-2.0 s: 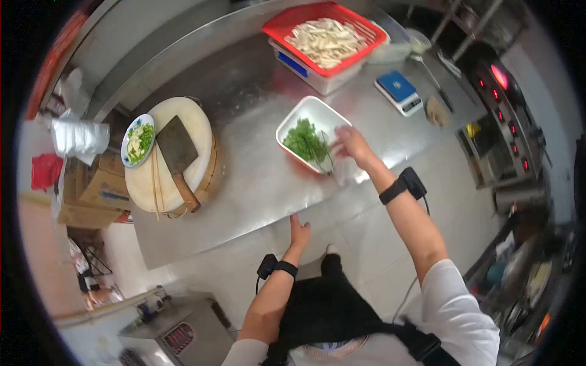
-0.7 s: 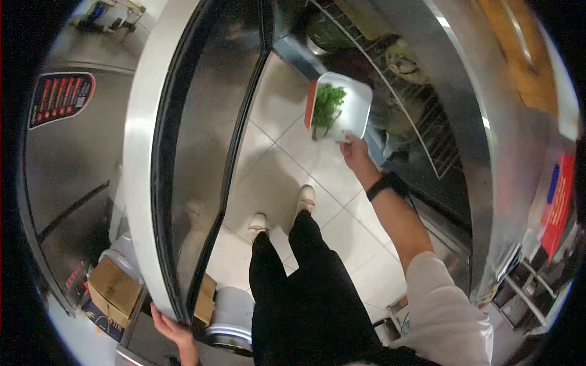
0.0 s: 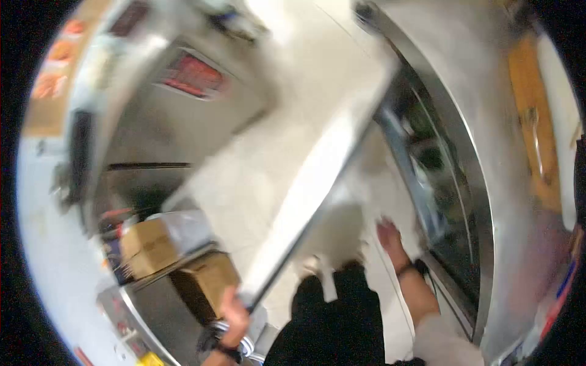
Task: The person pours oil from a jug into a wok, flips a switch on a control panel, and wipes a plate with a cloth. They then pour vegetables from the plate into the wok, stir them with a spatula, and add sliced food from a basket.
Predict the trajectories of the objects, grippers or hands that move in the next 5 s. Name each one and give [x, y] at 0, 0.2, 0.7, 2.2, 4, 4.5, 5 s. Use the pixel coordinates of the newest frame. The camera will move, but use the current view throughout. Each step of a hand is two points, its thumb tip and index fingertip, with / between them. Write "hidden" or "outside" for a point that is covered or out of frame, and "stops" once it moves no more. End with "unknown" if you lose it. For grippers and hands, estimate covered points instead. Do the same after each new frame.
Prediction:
steel fridge door: [316, 188] [327, 176] [399, 161] stops
left hand: [233, 295]/[234, 289] [241, 300]/[243, 293] outside unknown
right hand: [384, 222]/[381, 216] [370, 288]/[367, 290] outside outside [490, 347]/[491, 344] stops

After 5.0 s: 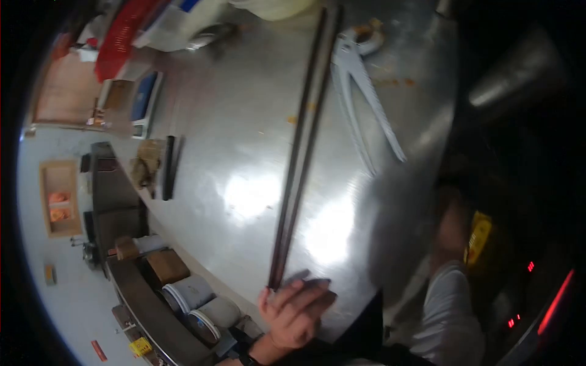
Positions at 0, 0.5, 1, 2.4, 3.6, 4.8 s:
left hand: [311, 307]/[327, 302] [306, 304]/[323, 292] [308, 304]/[322, 288] unknown
right hand: [446, 150]/[445, 144] [456, 177]/[459, 172] [461, 194]/[462, 193] unknown

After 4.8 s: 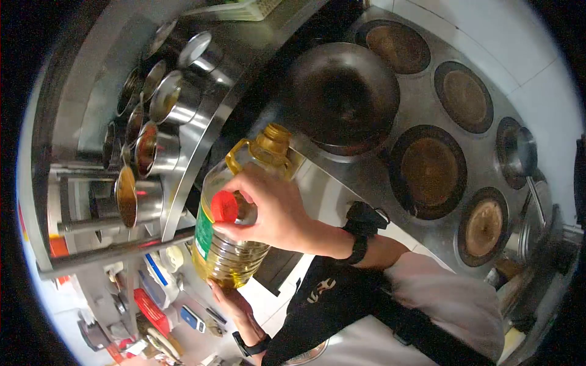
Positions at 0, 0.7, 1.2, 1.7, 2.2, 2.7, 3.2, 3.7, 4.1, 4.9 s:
plastic cooking oil jug: [240, 215] [261, 168] [264, 166] [266, 167] [266, 169] [264, 177] [258, 177] [276, 157] [258, 181] [222, 329]
red jug cap: [224, 207] [278, 124] [288, 124] [291, 124] [285, 131] [270, 145] [279, 139] [282, 137] [278, 146] outside
left hand: [208, 282]/[214, 266] [201, 242]/[206, 235] [198, 243]/[202, 237] [201, 243]/[205, 239] [207, 254]/[210, 249] [214, 261]/[219, 252] [204, 261]/[208, 254] unknown
right hand: [221, 225]/[231, 194] [268, 137]/[289, 117] [279, 135]/[296, 117] [285, 136]/[302, 118] [276, 144]/[297, 119] [262, 161]/[284, 131] [271, 151]/[289, 128] [275, 150]/[290, 128] [271, 161]/[288, 137] outside

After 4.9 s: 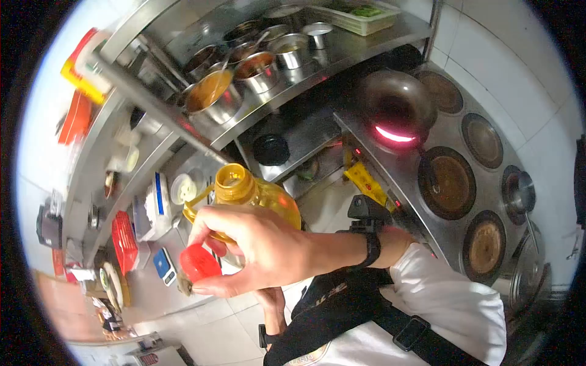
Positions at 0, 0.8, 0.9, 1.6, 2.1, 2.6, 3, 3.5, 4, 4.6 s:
plastic cooking oil jug: [256, 206] [202, 294] [200, 286] [184, 263] [175, 261] [179, 257] [178, 256] [174, 255] [168, 252] [165, 247]
red jug cap: [200, 264] [149, 286] [151, 283] [149, 261] [146, 256] [151, 251] [150, 251] [145, 251] [137, 250] [127, 241]
blue kitchen scale: [165, 266] [165, 266] [165, 266] [165, 266] [163, 269] [155, 272] stops
brown wiping cloth: hidden [185, 283] [185, 283] [185, 283] [185, 283] [185, 283] [183, 280] [189, 275] [168, 259] [198, 225]
steel ladle with black handle: hidden [188, 246] [188, 246] [188, 246] [188, 246] [188, 246] [188, 246] [183, 249] [172, 279] [172, 279]
left hand: [245, 278]/[257, 261] [240, 323]/[238, 317] [237, 322]/[233, 315] [199, 288]/[189, 281] [174, 270]/[161, 262] [167, 270]/[156, 262] [183, 277]/[181, 267] [187, 269]/[183, 263] [163, 252]/[156, 250] [195, 228]/[189, 217]
right hand: [207, 288]/[204, 248] [140, 292]/[150, 292] [144, 287]/[152, 285] [159, 257]/[149, 253] [157, 262]/[146, 249] [164, 256]/[152, 242] [163, 254]/[151, 240] [160, 257]/[150, 243] [158, 255]/[147, 241] [158, 275]/[159, 266]

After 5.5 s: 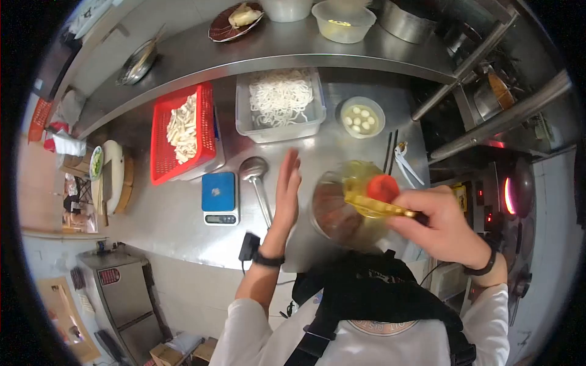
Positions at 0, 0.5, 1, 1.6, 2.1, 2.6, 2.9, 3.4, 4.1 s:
plastic cooking oil jug: [353, 206] [312, 200] [311, 176] stops
red jug cap: [383, 189] [316, 188] [313, 155] stops
brown wiping cloth: [360, 177] [358, 178] [388, 164] [398, 146] [395, 200] [369, 198] stops
pair of long dark chopsticks: [390, 156] [390, 156] [390, 156] [391, 164] [373, 169] [359, 166] stops
metal dish gripper tongs: [405, 163] [405, 163] [405, 163] [388, 158] stops
left hand: [299, 171]/[289, 153] [330, 240]/[275, 205] [336, 234]/[320, 223] [374, 213]/[379, 198] [370, 215]/[371, 204] [300, 257]/[294, 249] [352, 263]/[354, 254] [463, 258]/[468, 254] [488, 254]/[490, 252]
right hand: [385, 227]/[390, 222] [360, 189]/[353, 177] [395, 161]/[390, 153] [406, 146]/[402, 137] [399, 205]/[395, 195] [379, 237]/[376, 231] [464, 245]/[465, 236] [521, 234]/[521, 235] [522, 244]/[522, 243]

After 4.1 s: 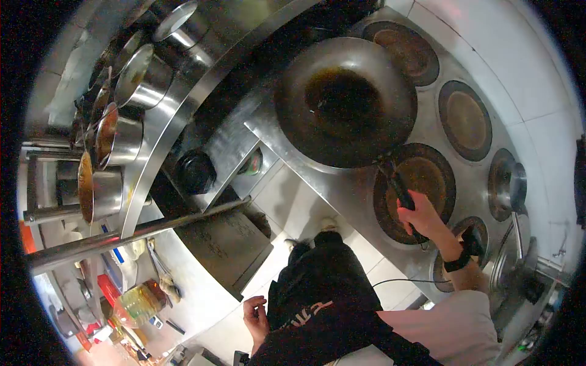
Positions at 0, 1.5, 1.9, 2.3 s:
black wok: [345, 102] [307, 135] stops
left hand: [261, 306]/[264, 302] [259, 339]/[258, 332] outside/[249, 364] outside
right hand: [399, 212]/[401, 208] [377, 257]/[376, 248] outside outside

